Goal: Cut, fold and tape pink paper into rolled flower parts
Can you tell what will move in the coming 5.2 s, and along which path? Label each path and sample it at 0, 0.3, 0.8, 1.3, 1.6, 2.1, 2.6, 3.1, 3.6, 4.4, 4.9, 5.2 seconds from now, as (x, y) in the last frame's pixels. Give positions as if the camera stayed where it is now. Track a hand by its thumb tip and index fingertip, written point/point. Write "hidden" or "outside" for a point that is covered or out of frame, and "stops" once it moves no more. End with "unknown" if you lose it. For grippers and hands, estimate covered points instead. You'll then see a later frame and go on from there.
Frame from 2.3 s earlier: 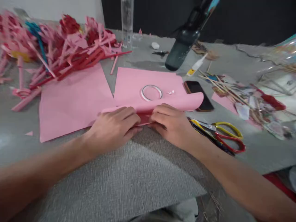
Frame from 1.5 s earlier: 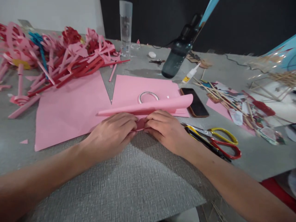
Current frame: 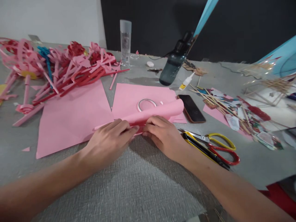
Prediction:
rolled pink paper tube: (140, 120) (140, 121) (140, 120) (142, 121) (142, 123) (142, 123) (142, 124) (142, 126) (141, 126) (141, 127) stops
left hand: (132, 135)/(133, 134) (131, 137)/(130, 139) (132, 136)/(131, 138) (132, 137)/(134, 136) (131, 135)/(132, 135) (128, 137)/(134, 135) (130, 134)/(133, 134) (133, 139)/(134, 136) (122, 135)/(131, 137) (124, 134)/(128, 138) (122, 132)/(126, 134) (125, 134)/(127, 137)

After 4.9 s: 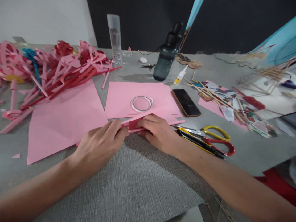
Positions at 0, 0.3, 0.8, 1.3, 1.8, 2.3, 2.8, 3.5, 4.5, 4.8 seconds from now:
rolled pink paper tube: (134, 125) (135, 126) (133, 125) (134, 125) (134, 126) (133, 127) (132, 130) stops
left hand: (115, 131)/(120, 133) (119, 132)/(120, 136) (113, 132)/(120, 135) (116, 131)/(122, 131) (113, 132)/(120, 134) (117, 131)/(119, 136) (120, 131)/(123, 132) (117, 133)/(122, 135) (109, 136)/(119, 138) (110, 135)/(120, 135)
right hand: (140, 131)/(137, 131) (141, 129)/(137, 132) (141, 131)/(138, 131) (142, 129)/(135, 129) (140, 129)/(138, 132) (139, 131)/(136, 131) (140, 130)/(135, 130) (140, 130)/(137, 132) (160, 123)/(157, 125) (159, 123)/(156, 127)

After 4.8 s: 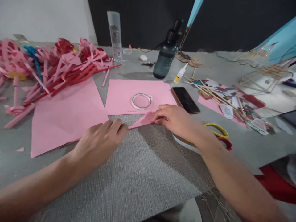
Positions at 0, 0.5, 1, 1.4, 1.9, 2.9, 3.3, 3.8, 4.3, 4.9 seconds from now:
rolled pink paper tube: (133, 126) (131, 126) (131, 127) (132, 126) (133, 126) (132, 119) (131, 118) (138, 115) stops
left hand: (110, 131)/(120, 131) (117, 130)/(118, 131) (114, 131)/(117, 133) (112, 131)/(119, 132) (111, 132)/(120, 134) (132, 144)/(127, 118) (129, 137)/(125, 115) (128, 122)/(130, 121) (123, 119)/(129, 114) (119, 121)/(131, 114)
right hand: (158, 119)/(155, 124) (159, 120)/(156, 123) (157, 120)/(155, 124) (159, 120)/(154, 123) (157, 117)/(152, 122) (147, 129)/(149, 114) (135, 132)/(147, 109) (152, 120)/(147, 110) (159, 113)/(145, 107) (161, 108)/(151, 104)

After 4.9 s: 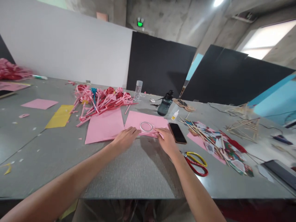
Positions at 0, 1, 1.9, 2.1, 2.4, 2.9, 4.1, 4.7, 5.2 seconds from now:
rolled pink paper tube: (142, 134) (149, 133) (150, 132) (150, 132) (150, 133) (151, 128) (161, 132) stops
left hand: (132, 136)/(139, 133) (137, 135)/(141, 131) (138, 135)/(135, 138) (137, 136)/(134, 137) (137, 138)/(134, 140) (145, 140)/(148, 142) (144, 139)/(143, 147) (145, 139)/(140, 144) (144, 139)/(142, 146)
right hand: (157, 133)/(152, 129) (169, 126)/(167, 125) (173, 124)/(174, 127) (174, 124)/(175, 127) (173, 124)/(174, 126) (155, 137)/(149, 131) (165, 128)/(162, 129) stops

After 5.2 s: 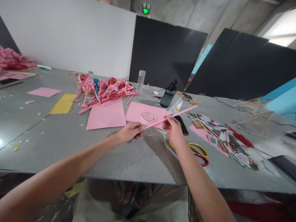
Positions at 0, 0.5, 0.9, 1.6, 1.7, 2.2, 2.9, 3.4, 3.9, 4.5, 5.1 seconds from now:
rolled pink paper tube: (163, 120) (159, 132) (158, 99) (167, 115) (170, 115) (174, 105) (170, 107) (170, 108) (172, 108) (172, 108) (165, 119)
pink paper sheet: (106, 115) (106, 115) (106, 115) (106, 115) (106, 115) (105, 114) (119, 115) (109, 112) (110, 111) (120, 88) (144, 121)
left hand: (144, 127)/(142, 134) (136, 120)/(135, 109) (131, 115)/(129, 119) (149, 135)/(143, 142) (146, 129)/(144, 134) (126, 120)/(125, 113) (133, 129)/(135, 120) (122, 118)/(124, 112) (124, 116)/(123, 117) (114, 105)/(119, 102) (132, 122)/(135, 117)
right hand: (167, 115)/(165, 117) (154, 126)/(159, 136) (163, 118)/(151, 131) (158, 121)/(155, 123) (165, 116)/(163, 117) (171, 113)/(168, 118) (168, 114)/(167, 120) (168, 114)/(167, 120) (169, 114)/(168, 120) (169, 114)/(168, 120) (161, 122)/(162, 115)

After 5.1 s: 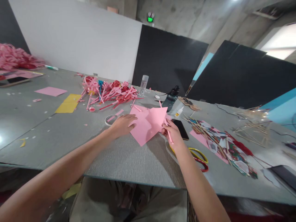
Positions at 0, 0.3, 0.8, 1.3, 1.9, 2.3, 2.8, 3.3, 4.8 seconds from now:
rolled pink paper tube: (166, 123) (167, 123) (166, 120) (165, 118) (152, 118) (150, 119) (149, 120) (156, 113) (151, 122)
pink paper sheet: (147, 124) (146, 124) (146, 124) (149, 129) (148, 130) (148, 130) (148, 130) (148, 130) (135, 123)
short pink paper stick: (137, 109) (137, 109) (137, 109) (135, 115) (133, 116) (130, 116) (127, 110) (128, 114) hidden
left hand: (134, 124)/(138, 120) (130, 124)/(131, 120) (129, 122)/(129, 118) (133, 124)/(133, 127) (133, 123)/(136, 116) (130, 121)/(132, 115) (123, 113)/(125, 112) (125, 116)/(126, 111) (130, 117)/(128, 114)
right hand: (163, 126)/(164, 119) (164, 126)/(166, 118) (163, 125)/(165, 118) (162, 126)/(164, 117) (156, 132)/(154, 123) (157, 136)/(151, 125) (158, 137)/(151, 125) (158, 129)/(157, 120) (162, 127)/(162, 119)

